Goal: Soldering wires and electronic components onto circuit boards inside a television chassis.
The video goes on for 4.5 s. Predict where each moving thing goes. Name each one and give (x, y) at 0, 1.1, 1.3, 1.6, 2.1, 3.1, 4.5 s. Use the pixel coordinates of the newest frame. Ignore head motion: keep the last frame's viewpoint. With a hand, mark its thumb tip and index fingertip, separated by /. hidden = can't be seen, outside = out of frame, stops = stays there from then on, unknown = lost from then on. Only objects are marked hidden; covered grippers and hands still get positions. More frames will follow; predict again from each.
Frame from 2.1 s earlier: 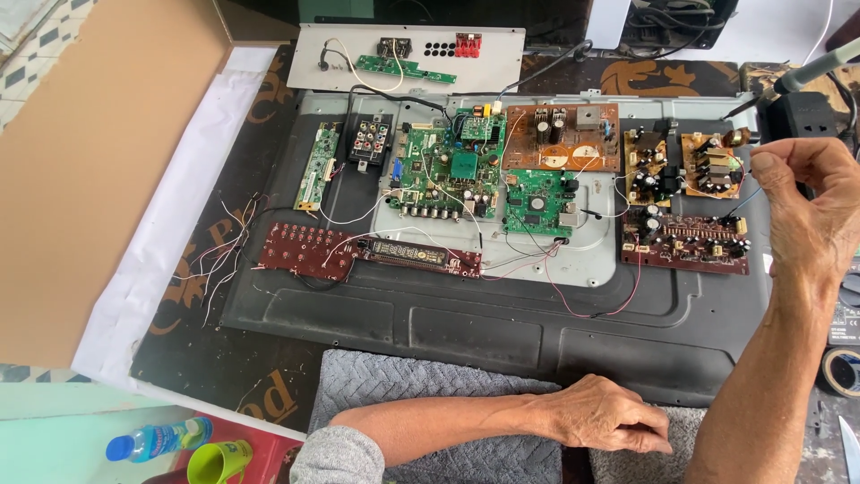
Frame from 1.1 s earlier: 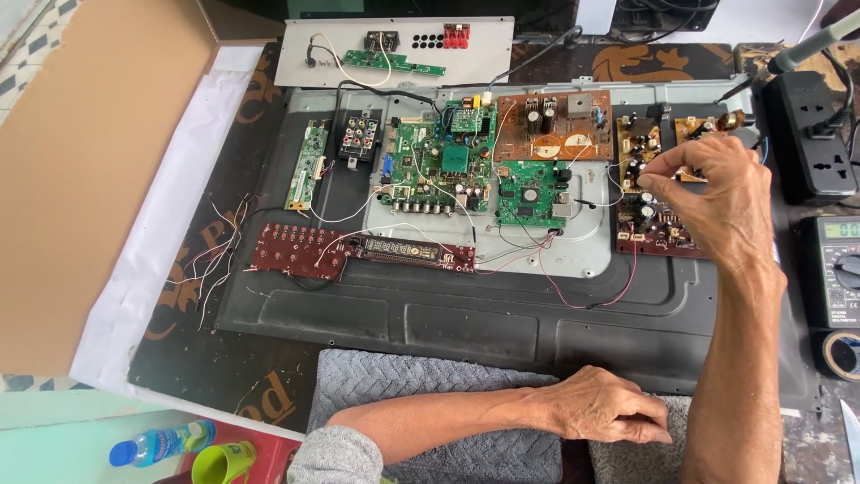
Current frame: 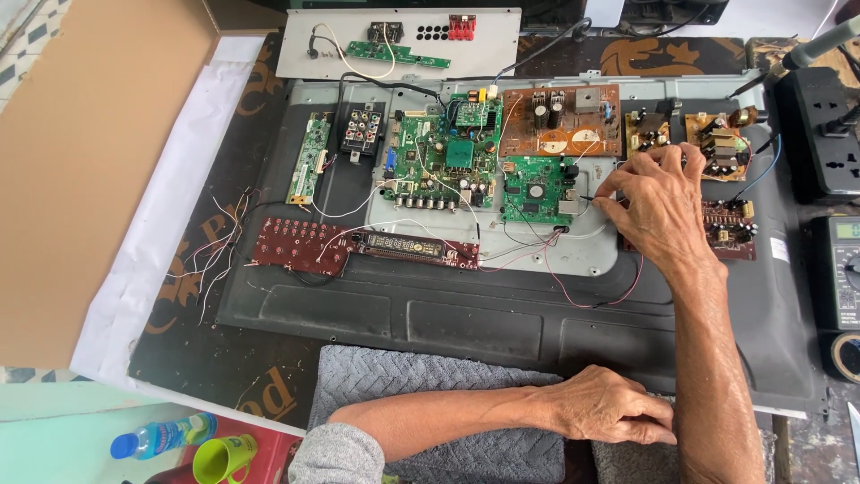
right hand: (598, 199)/(606, 198) (597, 196)/(599, 193) (593, 199)/(596, 192) (596, 198)/(594, 195) (576, 213)/(575, 208) (558, 229)/(557, 225) (571, 212)/(572, 207)

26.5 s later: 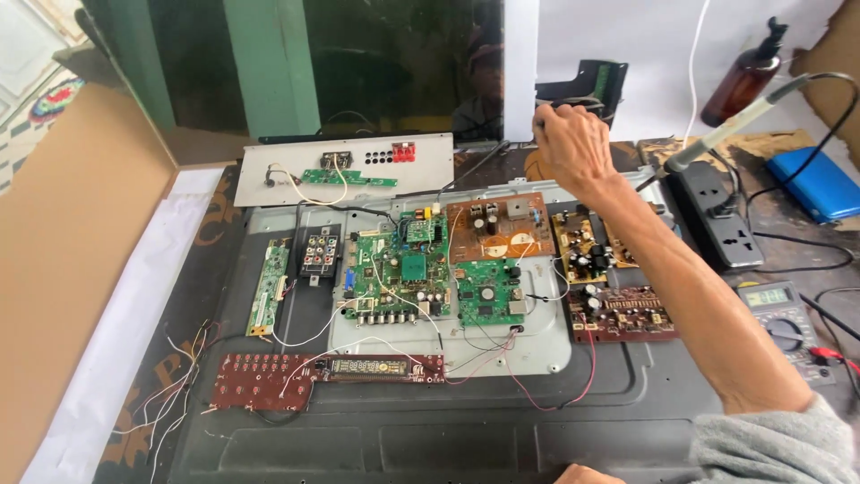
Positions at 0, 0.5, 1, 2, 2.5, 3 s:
small paintbrush: hidden (695, 271) (825, 373) outside hidden hidden
right hand: (542, 123)/(547, 127) (709, 278)/(699, 270) unknown

